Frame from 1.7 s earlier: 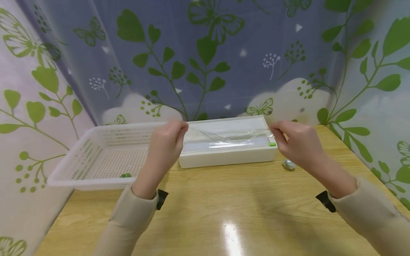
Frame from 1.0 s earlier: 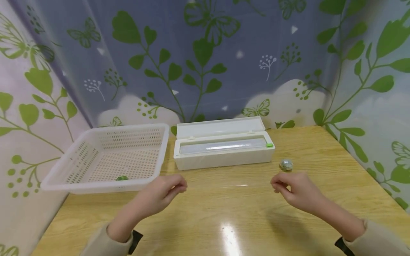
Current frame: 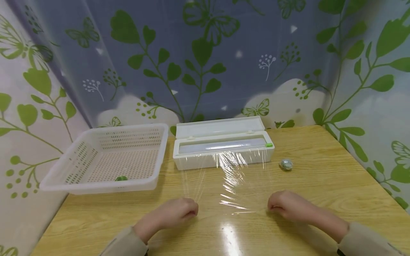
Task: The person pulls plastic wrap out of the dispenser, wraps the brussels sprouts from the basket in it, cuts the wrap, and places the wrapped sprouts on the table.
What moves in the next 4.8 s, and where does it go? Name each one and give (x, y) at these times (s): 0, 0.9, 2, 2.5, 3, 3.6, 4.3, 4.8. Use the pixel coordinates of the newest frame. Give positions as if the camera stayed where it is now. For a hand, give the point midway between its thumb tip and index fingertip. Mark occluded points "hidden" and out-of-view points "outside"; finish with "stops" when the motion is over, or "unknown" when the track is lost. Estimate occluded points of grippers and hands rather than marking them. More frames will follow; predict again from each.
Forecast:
left hand: (195, 211) (195, 215) (193, 214) (192, 215) (190, 198) (184, 173) (161, 159) (148, 157)

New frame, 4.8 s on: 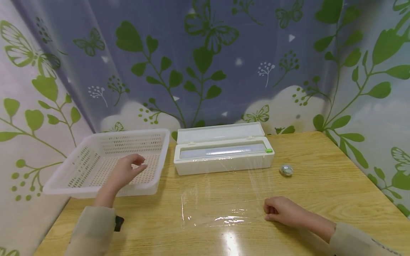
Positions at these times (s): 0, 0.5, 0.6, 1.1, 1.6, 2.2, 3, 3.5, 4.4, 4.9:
clear plastic wrap sheet: (226, 195) (226, 195) (226, 195) (226, 196) (226, 195) (226, 196) (226, 195) (226, 195) (226, 196) (235, 197)
green brussels sprout: hidden hidden hidden hidden hidden hidden (135, 163) (146, 154) (202, 164) (230, 189)
left hand: (149, 161) (143, 167) (143, 169) (142, 177) (132, 181) unknown

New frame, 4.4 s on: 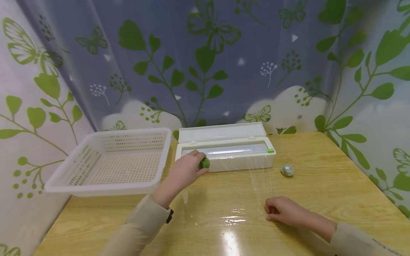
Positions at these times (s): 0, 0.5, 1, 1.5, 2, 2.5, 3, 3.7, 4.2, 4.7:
clear plastic wrap sheet: (227, 196) (236, 196) (242, 193) (243, 193) (242, 193) (240, 189) (230, 187) (231, 185) stops
green brussels sprout: (204, 164) (231, 189) (234, 197) (233, 198) (232, 198) (230, 198) (229, 195) (229, 195) (229, 195) (228, 190)
left hand: (207, 164) (230, 190) (232, 198) (233, 199) (232, 199) (227, 199) (209, 211) (207, 193) (206, 191) (202, 184)
right hand: (264, 211) (264, 211) (264, 211) (265, 215) (266, 211) (265, 201) (260, 188) (260, 180) (258, 183) (259, 179)

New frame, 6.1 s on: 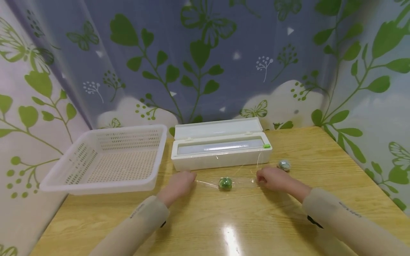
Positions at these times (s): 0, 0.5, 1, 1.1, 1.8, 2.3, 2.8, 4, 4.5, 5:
green brussels sprout: (225, 183) (225, 184) (225, 184) (225, 184) (225, 184) (224, 183) (224, 180) (224, 175) stops
left hand: (192, 179) (190, 183) (190, 184) (190, 185) (213, 184) (223, 182) (221, 177) (222, 175) (221, 174) (217, 173)
right hand: (258, 179) (260, 180) (260, 180) (260, 180) (244, 181) (227, 181) (223, 179) (231, 173) (249, 174) (249, 169)

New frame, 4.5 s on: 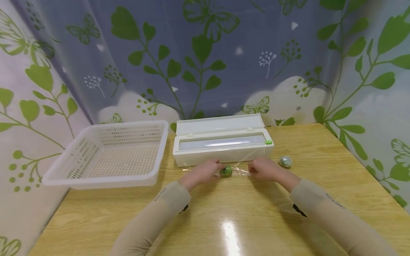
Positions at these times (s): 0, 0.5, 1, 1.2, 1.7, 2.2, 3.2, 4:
left hand: (222, 170) (218, 169) (217, 170) (217, 170) (218, 170) (224, 163) (259, 140) (266, 143)
right hand: (250, 171) (250, 166) (251, 167) (252, 169) (257, 162) (265, 140) (261, 141) (262, 141)

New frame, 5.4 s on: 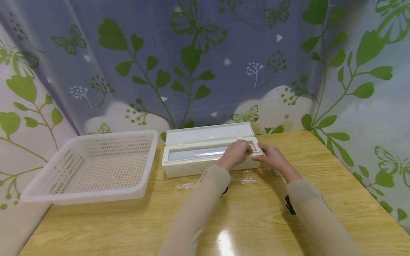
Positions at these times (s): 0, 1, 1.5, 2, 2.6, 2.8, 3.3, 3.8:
green slide cutter: (250, 152) (233, 155) (219, 157) (210, 158) (194, 158) (191, 158) (188, 160) (184, 159)
left hand: (247, 152) (233, 153) (219, 156) (211, 156) (195, 157) (192, 158) (187, 159) (181, 159)

